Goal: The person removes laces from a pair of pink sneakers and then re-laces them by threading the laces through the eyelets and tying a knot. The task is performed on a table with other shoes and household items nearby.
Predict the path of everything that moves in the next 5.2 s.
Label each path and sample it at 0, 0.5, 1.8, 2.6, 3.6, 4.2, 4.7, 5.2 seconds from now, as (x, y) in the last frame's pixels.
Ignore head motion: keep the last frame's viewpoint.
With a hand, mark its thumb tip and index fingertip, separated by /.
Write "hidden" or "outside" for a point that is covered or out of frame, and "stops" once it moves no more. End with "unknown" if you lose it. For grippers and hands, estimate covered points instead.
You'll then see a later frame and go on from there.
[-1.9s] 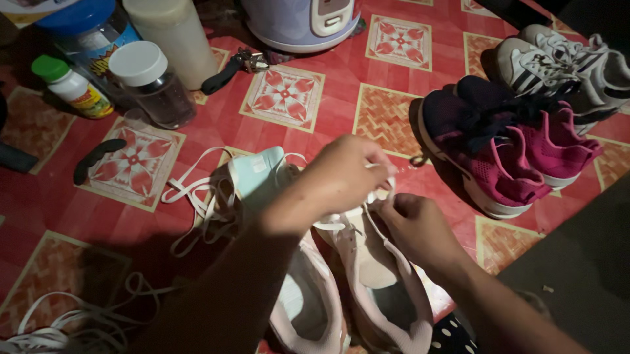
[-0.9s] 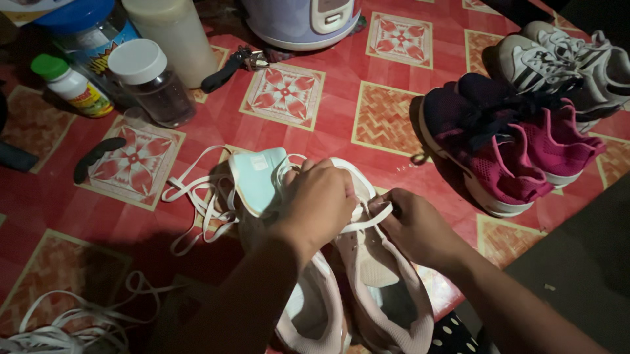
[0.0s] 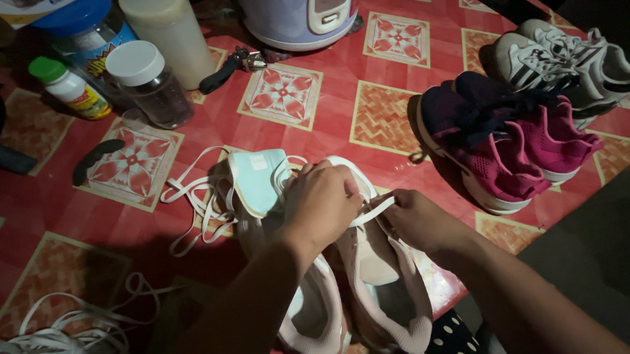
white shoelace: (368, 216) (374, 216) (377, 218) hidden (337, 214) (343, 213) (350, 212) (353, 205)
left hand: (356, 198)/(351, 195) (362, 199)/(357, 194) (364, 204)/(363, 204) (383, 210)/(368, 198) (343, 195)/(332, 216) (342, 200)/(335, 217) (341, 202)/(337, 220) (342, 206)/(332, 218)
right hand: (381, 210)/(367, 219) (384, 210)/(372, 212) (380, 214)/(373, 216) (377, 214)/(389, 213) (359, 228)/(356, 219) (359, 225)/(346, 213) (366, 208)/(371, 218) (376, 199)/(378, 193)

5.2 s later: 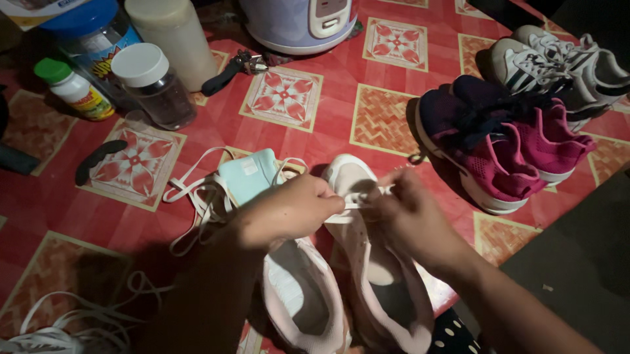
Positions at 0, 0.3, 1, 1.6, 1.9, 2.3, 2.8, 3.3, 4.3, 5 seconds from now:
white shoelace: (352, 205) (346, 212) (357, 205) (372, 210) (355, 210) (355, 209) (368, 213) (364, 213) (352, 208) (361, 209)
right hand: (375, 199)/(377, 193) (357, 224)/(365, 201) (378, 205)/(378, 200) (444, 189)/(446, 180) (372, 227)/(368, 207) (374, 228)/(368, 212) (433, 200)/(437, 205) (381, 228)/(377, 214) (370, 233)/(362, 215) (403, 199)/(407, 195)

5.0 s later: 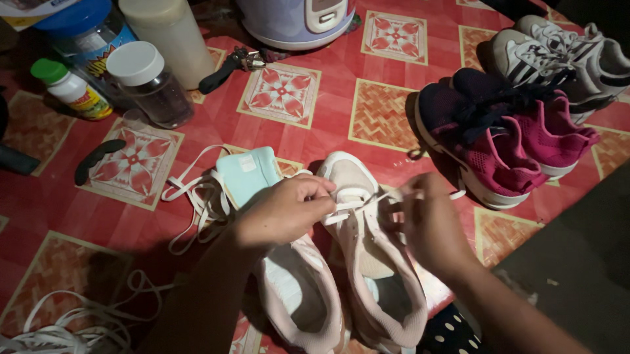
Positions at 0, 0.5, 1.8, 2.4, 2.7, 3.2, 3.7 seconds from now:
white shoelace: (358, 205) (354, 205) (370, 202) (365, 204) (363, 205) (372, 207) (365, 201)
left hand: (330, 206)/(319, 219) (333, 205)/(326, 215) (343, 209)/(327, 216) (363, 219)/(335, 216) (359, 218)/(338, 215) (335, 196)/(330, 198) (354, 142)/(349, 167)
right hand: (400, 195)/(405, 191) (382, 215)/(382, 205) (413, 191)/(404, 200) (381, 203)/(386, 218) (379, 206)/(386, 217) (442, 185)/(431, 201) (399, 202)/(397, 188)

